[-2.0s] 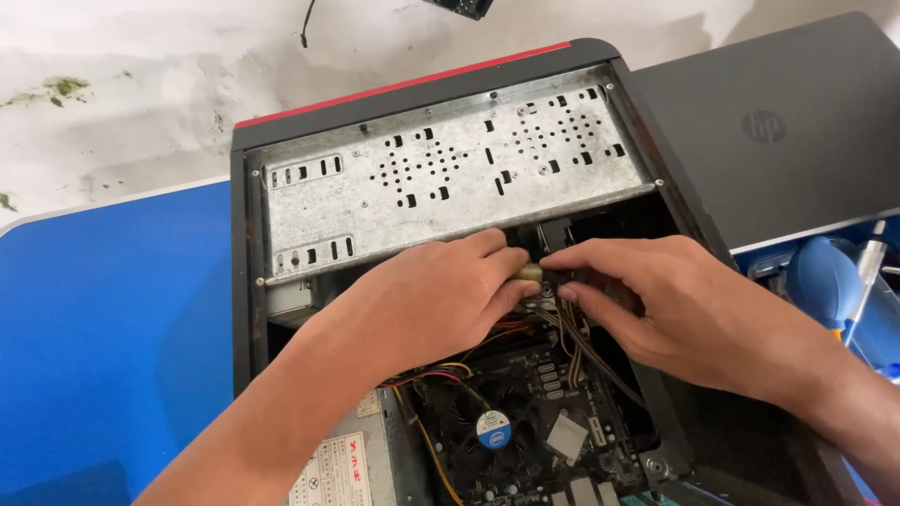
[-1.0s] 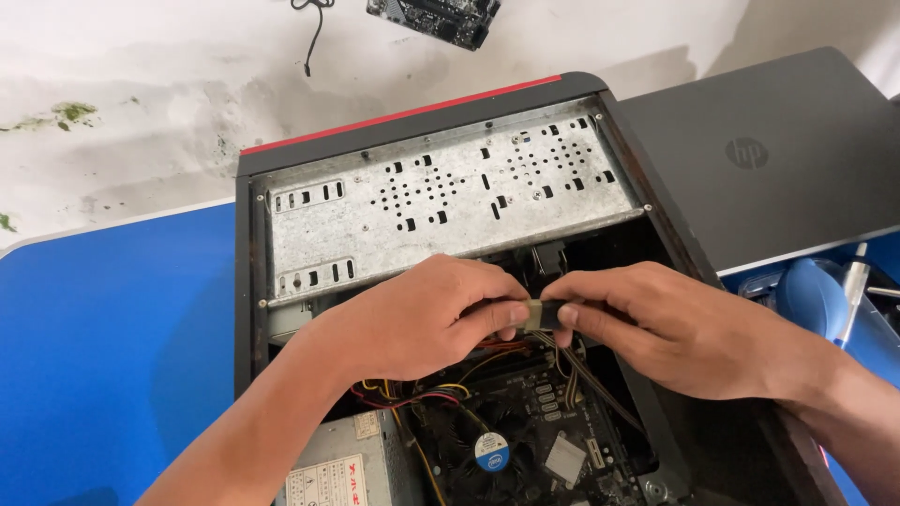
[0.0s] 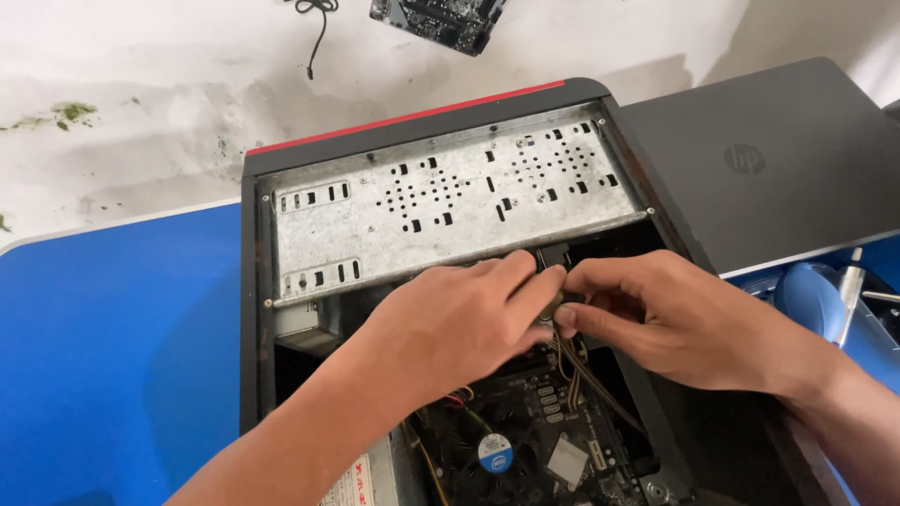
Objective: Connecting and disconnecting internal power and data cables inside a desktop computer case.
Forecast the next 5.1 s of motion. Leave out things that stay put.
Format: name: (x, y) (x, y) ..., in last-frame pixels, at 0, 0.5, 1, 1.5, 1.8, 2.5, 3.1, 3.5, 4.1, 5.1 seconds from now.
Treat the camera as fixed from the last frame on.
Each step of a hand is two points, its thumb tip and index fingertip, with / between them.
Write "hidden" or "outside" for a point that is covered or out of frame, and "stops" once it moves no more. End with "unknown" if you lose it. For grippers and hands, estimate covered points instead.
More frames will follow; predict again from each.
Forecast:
beige Molex power connector: (548, 312) (563, 314) (534, 307) (536, 305) (530, 308) (535, 331) (535, 344) (529, 335) (530, 339) (540, 336)
black power connector with wires: (571, 299) (580, 287) (570, 299) (571, 311) (575, 323) (577, 347) (575, 346) (565, 341) (566, 345) (564, 338)
left hand: (541, 338)/(549, 279) (579, 341)/(536, 307) (531, 337)/(535, 297) (525, 335)/(553, 300) (521, 341)/(544, 306) (520, 366)/(535, 336) (526, 373)/(534, 345) (519, 369)/(532, 335) (509, 370)/(534, 339) (540, 363)/(545, 336)
right hand: (559, 312)/(576, 344) (564, 296)/(560, 331) (566, 316)/(547, 308) (572, 327)/(544, 317) (574, 342)/(544, 325) (570, 371)/(553, 351) (571, 376)/(553, 345) (574, 365)/(545, 336) (575, 353)/(547, 352) (573, 344)/(570, 346)

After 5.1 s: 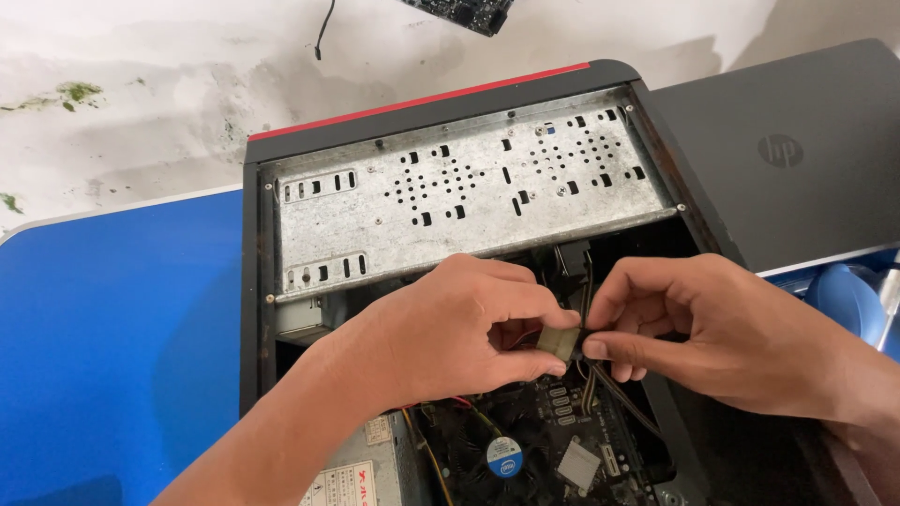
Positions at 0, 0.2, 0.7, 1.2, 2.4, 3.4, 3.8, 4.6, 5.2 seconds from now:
beige Molex power connector: (558, 342) (558, 342) (557, 345) (550, 318) (552, 314) (565, 310) (563, 336) (553, 329) (558, 328)
black power connector with wires: (582, 342) (583, 341) (582, 345) (575, 326) (572, 319) (583, 316) (579, 346) stops
left hand: (557, 372)/(564, 342) (555, 372)/(565, 339) (557, 374)/(552, 350) (549, 348)/(566, 314) (552, 326)/(551, 320) (569, 316)/(578, 317) (565, 348)/(576, 345) (613, 362)/(541, 348) (590, 362)/(537, 339)
right hand: (592, 349)/(588, 350) (589, 350)/(601, 346) (583, 356)/(559, 333) (594, 331)/(555, 340) (592, 330)/(596, 335) (592, 326)/(616, 339) (601, 353)/(614, 370) (593, 331)/(574, 350) (598, 351)/(571, 351)

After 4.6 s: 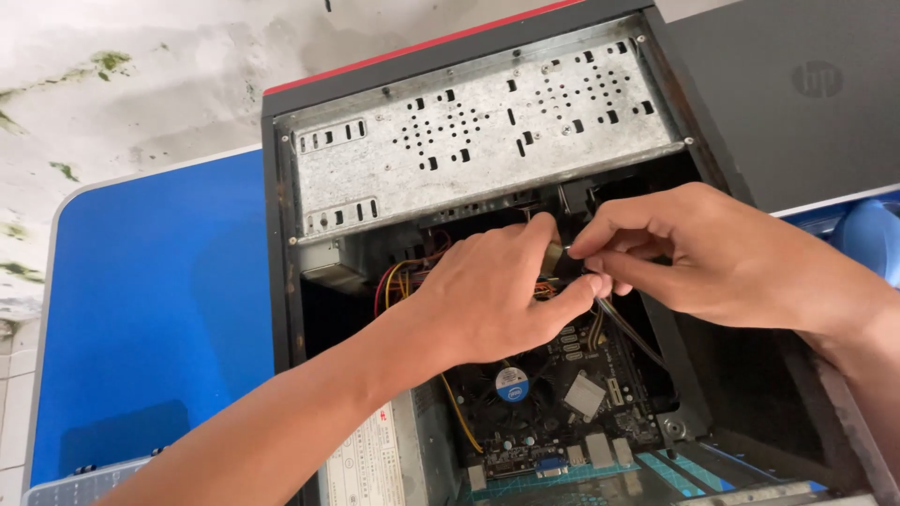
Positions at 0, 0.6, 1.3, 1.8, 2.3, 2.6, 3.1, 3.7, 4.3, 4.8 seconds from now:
left hand: (604, 283)/(542, 277) (587, 288)/(540, 271) (587, 288)/(542, 277) (587, 295)/(545, 283) (587, 290)/(549, 283) (587, 286)/(547, 283) (587, 297)/(549, 275) (581, 301)/(548, 270) (581, 295)/(545, 265) (582, 290)/(547, 267)
right hand: (591, 260)/(574, 279) (594, 278)/(570, 279) (596, 293)/(566, 252) (601, 291)/(569, 270) (608, 283)/(573, 282) (612, 280)/(575, 286) (600, 283)/(572, 259) (597, 286)/(569, 254) (595, 284)/(567, 257) (600, 285)/(573, 266)

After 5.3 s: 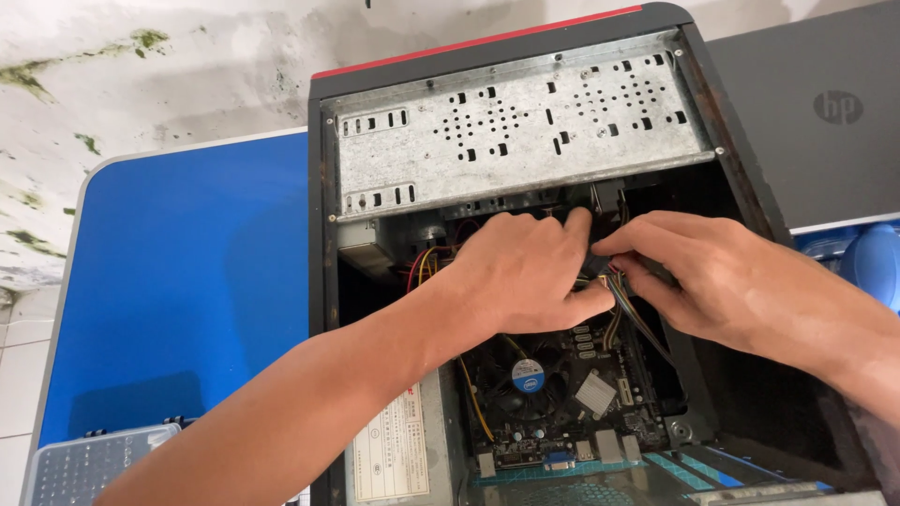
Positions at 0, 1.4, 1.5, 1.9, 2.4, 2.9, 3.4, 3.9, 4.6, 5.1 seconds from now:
beige Molex power connector: hidden (580, 252) (582, 255) (586, 252) (588, 248) (590, 252) (591, 251) (587, 246) (586, 238) (585, 226)
black power connector with wires: (596, 263) (631, 241) (635, 242) (633, 248) (629, 257) (624, 262) (619, 261) (620, 262) (627, 259) hidden
left hand: (613, 284)/(566, 250) (596, 271)/(579, 253) (602, 273)/(565, 263) (586, 273)/(587, 263) (589, 270)/(600, 246) (584, 272)/(598, 251) (590, 275)/(589, 254) (594, 271)/(586, 237) (589, 255)/(569, 234) (601, 243)/(571, 225)
right hand: (624, 277)/(599, 254) (644, 272)/(618, 224) (646, 273)/(612, 221) (644, 275)/(618, 253) (635, 278)/(615, 251) (629, 287)/(614, 256) (620, 292)/(611, 260) (619, 290)/(597, 247) (629, 283)/(611, 255) (660, 246)/(637, 223)

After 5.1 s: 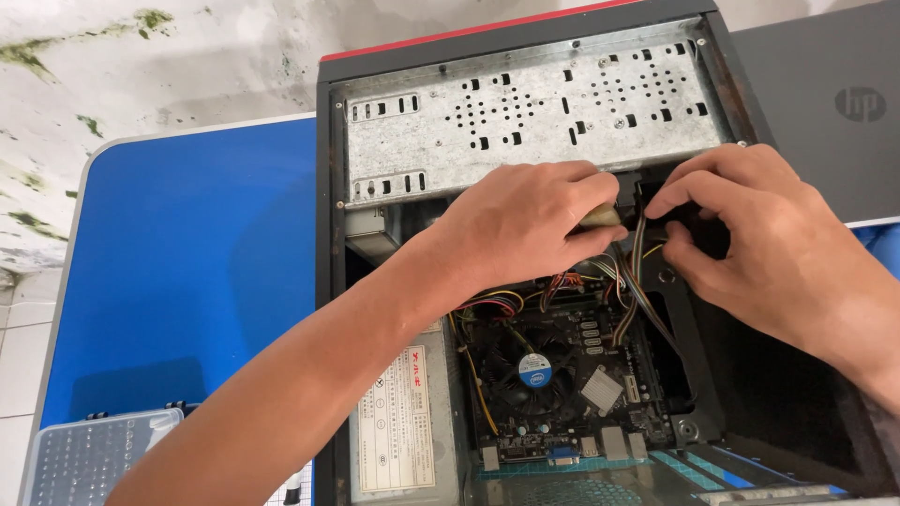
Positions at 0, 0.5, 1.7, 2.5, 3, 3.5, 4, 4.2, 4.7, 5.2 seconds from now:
beige Molex power connector: (602, 216) (619, 223) (667, 247) (660, 251) (661, 250) (651, 249) (653, 217) (653, 214) (637, 242) (620, 289)
black power connector with wires: hidden hidden hidden hidden (622, 261) (611, 254) (600, 241) (599, 232) (615, 197) (607, 185)
left hand: (618, 234)/(587, 215) (613, 244)/(615, 228) (547, 301)/(523, 285) (561, 272)/(588, 283) (558, 302)/(595, 309) (595, 278)/(602, 248) (598, 262)/(583, 252) (597, 254)/(570, 253) (610, 234)/(570, 247) (618, 214)/(555, 239)
right hand: (679, 238)/(655, 214) (643, 265)/(642, 235) (645, 276)/(647, 278) (647, 277)/(644, 275) (646, 284)/(633, 263) (644, 284)/(626, 233) (664, 247)/(628, 201) (666, 249)/(627, 190) (658, 271)/(633, 245) (650, 314)/(662, 307)

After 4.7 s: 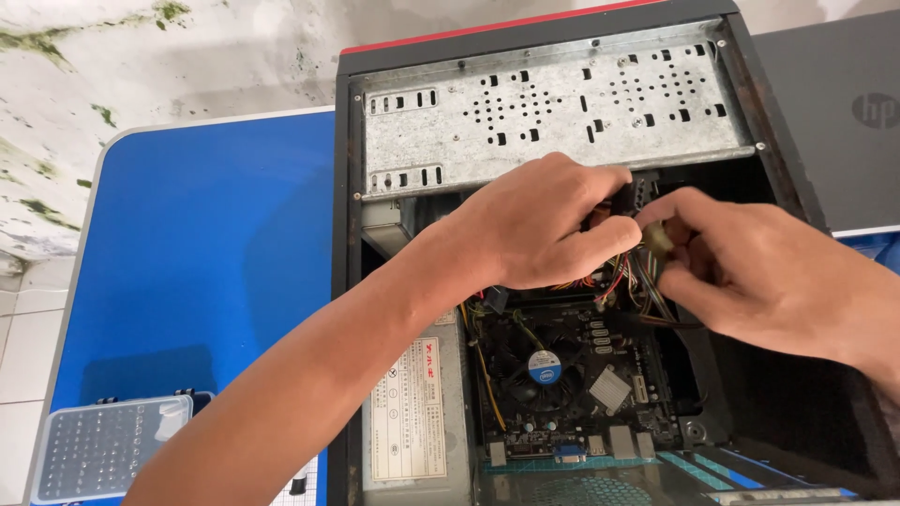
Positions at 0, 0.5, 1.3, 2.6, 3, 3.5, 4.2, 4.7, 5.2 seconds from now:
beige Molex power connector: (658, 239) (639, 286) (623, 283) stops
black power connector with wires: (636, 194) (629, 182) (622, 230) (605, 245) (602, 244) (605, 247) stops
left hand: (630, 231)/(588, 243) (638, 211)/(575, 235) (617, 250)/(571, 243) (599, 263)/(553, 261) (597, 264)/(556, 261) (603, 261)/(572, 257) (578, 265)/(572, 252) (586, 268)/(575, 252) (589, 267)/(579, 250)
right hand: (673, 271)/(648, 245) (663, 314)/(675, 307) (686, 234)/(662, 226) (679, 286)/(636, 264) (694, 226)/(653, 229) (750, 180)/(690, 183) (717, 268)/(718, 291) (697, 297)/(688, 294) (682, 296)/(679, 287)

